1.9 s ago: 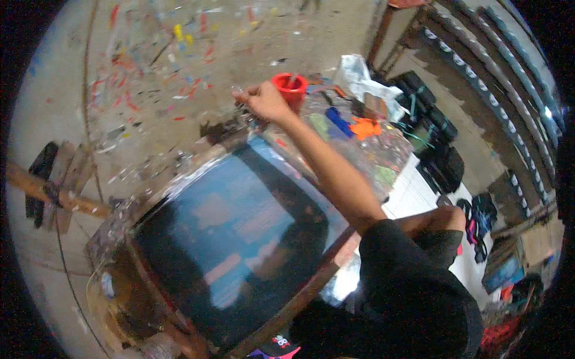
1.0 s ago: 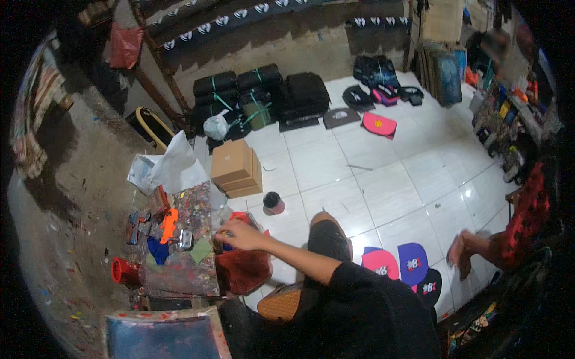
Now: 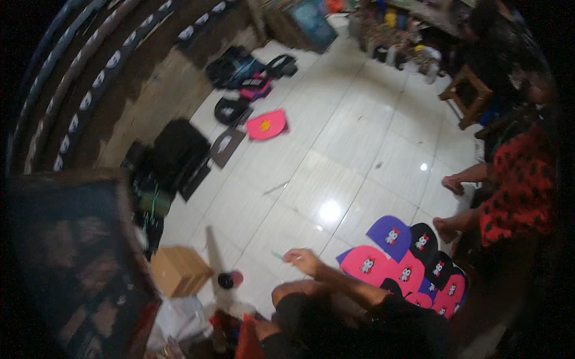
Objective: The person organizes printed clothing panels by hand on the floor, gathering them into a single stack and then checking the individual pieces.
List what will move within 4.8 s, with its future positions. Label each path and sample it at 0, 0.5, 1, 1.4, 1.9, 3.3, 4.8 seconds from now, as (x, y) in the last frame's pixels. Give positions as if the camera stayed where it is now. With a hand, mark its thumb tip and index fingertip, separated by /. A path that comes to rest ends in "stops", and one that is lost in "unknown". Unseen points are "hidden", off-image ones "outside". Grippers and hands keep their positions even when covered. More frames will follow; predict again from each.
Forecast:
wooden screen printing frame: (76, 265) (232, 200) (256, 135) (293, 76) (334, 25) (359, 21) hidden
left hand: (169, 340)/(155, 332) (168, 207)/(164, 193) (210, 148)/(205, 131) (265, 84)/(257, 75) (324, 24)/(328, 20) (347, 18)/(351, 11) (388, 124)/(391, 135)
right hand: (287, 263)/(282, 263) (404, 328)/(406, 334) (384, 279)/(381, 283) (400, 195)/(396, 202) (390, 118)/(387, 125) (338, 29)/(332, 35) (271, 190)/(276, 188)

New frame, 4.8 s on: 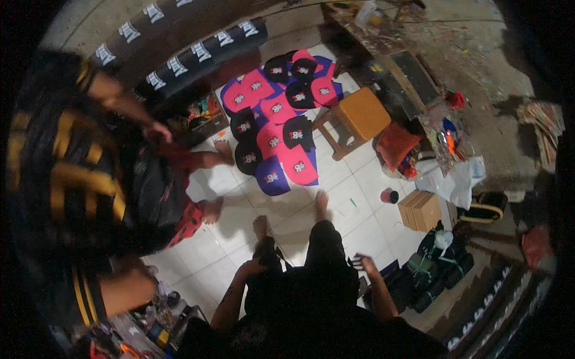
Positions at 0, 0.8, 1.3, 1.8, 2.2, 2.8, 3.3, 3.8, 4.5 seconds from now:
pink printed panel: (298, 166) (299, 166) (292, 158) (280, 203) hidden hidden hidden hidden hidden
purple printed panel: hidden hidden (305, 168) (301, 167) (284, 205) (280, 210) (280, 210) hidden hidden
black printed panel: (248, 157) (248, 157) (248, 157) (248, 157) (248, 157) (252, 167) (264, 186) (284, 207) hidden
pink printed panel: (272, 141) (272, 141) (272, 141) (272, 141) (272, 141) (272, 141) (272, 141) (272, 141) (276, 197)
left hand: (268, 267)/(261, 258) (269, 190)/(258, 191) (271, 195)/(262, 195) (274, 210)/(273, 210) (275, 212)/(273, 211) (273, 219)/(271, 219) (269, 217)/(269, 217) stops
right hand: (360, 255)/(354, 254) (303, 187)/(297, 172) (293, 177)/(287, 168) (302, 188)/(295, 177) (294, 209)/(283, 207) (267, 178)/(260, 174) (272, 189)/(265, 187) (290, 202)/(284, 202) (288, 207)/(283, 205)

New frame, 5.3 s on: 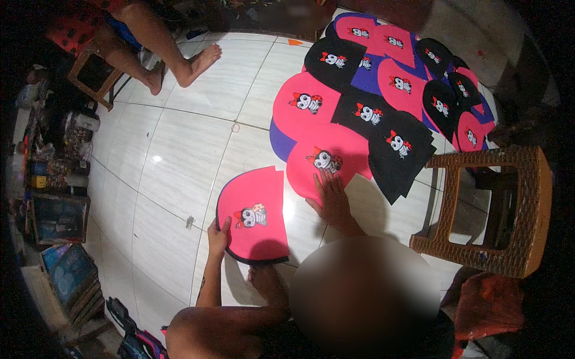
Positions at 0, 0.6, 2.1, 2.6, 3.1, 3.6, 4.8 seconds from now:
stack of printed panels: (254, 215) (257, 222) (248, 220) (256, 211) (255, 214) (256, 209) (270, 206)
pink printed panel: (325, 162) (258, 226) (248, 218) hidden hidden hidden hidden
pink printed panel: (305, 103) (305, 103) (263, 163) (256, 212) hidden hidden hidden
purple printed panel: (281, 144) (281, 144) (281, 144) (286, 126) (248, 215) hidden hidden
black printed panel: hidden hidden (312, 98) (312, 98) (307, 100) (256, 209) hidden
black printed panel: (366, 113) (366, 113) (366, 113) (366, 113) (366, 113) (366, 113) (267, 193)
pink printed panel: hidden (343, 154) (343, 154) (343, 154) (343, 154) (343, 154) (267, 248)
left hand: (228, 218)/(229, 216) (231, 220)/(234, 220) (220, 221)/(226, 217) (234, 222)/(235, 221) (235, 225)/(236, 220) (225, 213)/(236, 212) (243, 212)/(248, 210)
right hand: (309, 200)/(317, 175) (277, 243)/(265, 226) (275, 204)/(265, 196) (299, 165)/(298, 146) (304, 138)/(311, 118) (284, 224)/(282, 207) (274, 238)/(268, 209)

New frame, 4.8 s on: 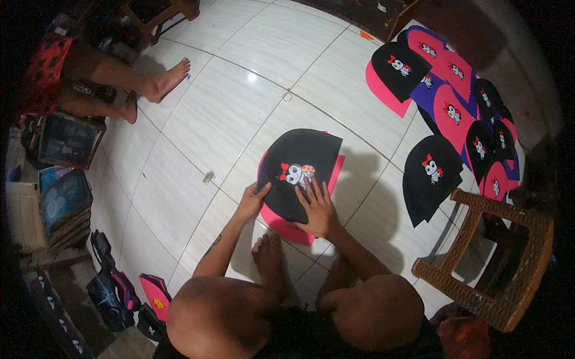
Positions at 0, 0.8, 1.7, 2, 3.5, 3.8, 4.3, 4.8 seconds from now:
stack of printed panels: (298, 184) (292, 192) (298, 181) (310, 181) (316, 179) (325, 175) (328, 169) (277, 133)
black printed panel: (301, 171) (331, 154) (296, 182) (307, 181) hidden hidden hidden hidden
pink printed panel: (289, 226) (290, 200) hidden hidden hidden hidden hidden hidden
black printed panel: (431, 172) (431, 172) (428, 167) (396, 170) hidden hidden hidden hidden
black printed panel: hidden hidden hidden (429, 179) (402, 162) (382, 153) (325, 168) (275, 133)
left hand: (270, 182)/(275, 181) (275, 185)/(278, 183) (273, 183)/(273, 179) (285, 180)/(284, 175) (289, 170)/(291, 170) (299, 163)/(299, 163) (303, 161)/(300, 156) (241, 135)/(230, 132)
right hand: (292, 218)/(298, 187) (320, 188)/(324, 170) (387, 192)/(407, 176) (371, 198)/(377, 183) (384, 193)/(394, 182) (362, 186)/(364, 173) (383, 147)/(388, 147) (408, 140)/(423, 128)

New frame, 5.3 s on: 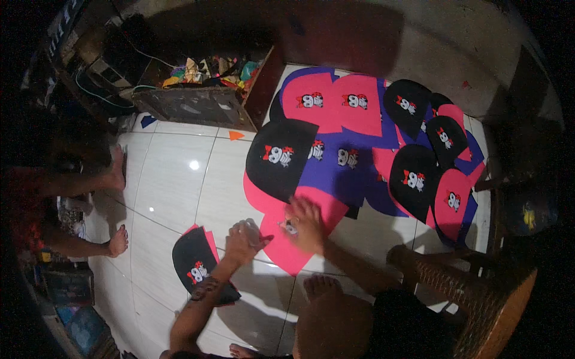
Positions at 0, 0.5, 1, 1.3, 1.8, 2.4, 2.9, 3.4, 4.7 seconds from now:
pink printed panel: (298, 228) (280, 243) (276, 260) (273, 261) hidden hidden hidden hidden hidden
pink printed panel: (310, 101) (310, 101) (314, 76) (276, 177) (266, 260) (265, 271) (269, 264) (274, 264) (274, 264)
black printed panel: (279, 156) (279, 156) (279, 156) (279, 156) (278, 159) (220, 199) stops
purple printed panel: (316, 151) (316, 151) (316, 151) (316, 151) (316, 151) (316, 151) (266, 157) (260, 173) (246, 170)
purple printed panel: (348, 162) (348, 162) (348, 162) (348, 162) (348, 162) (348, 162) (301, 187) (295, 190) (312, 173)
left hand: (264, 246)/(241, 227) (261, 261)/(248, 254) (250, 273)/(247, 260) (242, 266)/(244, 258) (245, 272)/(243, 260) (244, 280)/(242, 267) (246, 272)/(246, 262) (269, 223)/(256, 208) (253, 256)/(232, 249)
right hand: (285, 226)/(288, 204) (322, 139)/(320, 121) (324, 95)/(322, 87) (289, 223)/(277, 208) (273, 204)/(276, 180) (248, 214)/(248, 195) (257, 182)/(262, 165) (299, 201)/(310, 175) (309, 213)/(313, 190)

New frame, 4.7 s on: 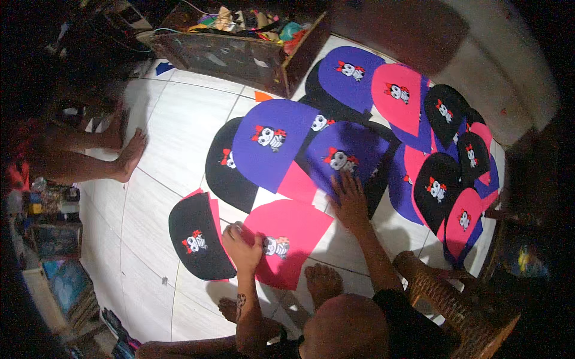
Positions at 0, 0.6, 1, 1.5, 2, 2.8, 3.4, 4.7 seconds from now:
purple printed panel: (268, 139) (284, 130) (247, 163) (232, 167) (225, 175) (277, 121) (338, 136) (362, 153)
black printed panel: (319, 123) (319, 123) (319, 123) (321, 109) (293, 141) (277, 169) hidden hidden
pink printed panel: (298, 184) (298, 184) (298, 184) (298, 184) (336, 135) hidden hidden hidden
black printed panel: (377, 180) (377, 180) (377, 180) (377, 180) (377, 180) (340, 150) (345, 183) hidden
black printed panel: (436, 188) (436, 188) (436, 188) (436, 188) (436, 188) (436, 188) (436, 188) (351, 202)
left hand: (258, 234)/(236, 223) (221, 166)/(206, 165) (228, 169)/(206, 168) (211, 172)/(203, 167) (207, 183)/(201, 179) (248, 165)/(249, 155) (310, 175)/(309, 164) (330, 199)/(326, 191)
right hand: (326, 198)/(336, 175) (271, 175)/(270, 157) (259, 195)/(260, 173) (329, 143)/(328, 132) (295, 179)/(293, 164) (312, 181)/(320, 162) (415, 194)/(427, 189) (435, 226)/(449, 224)

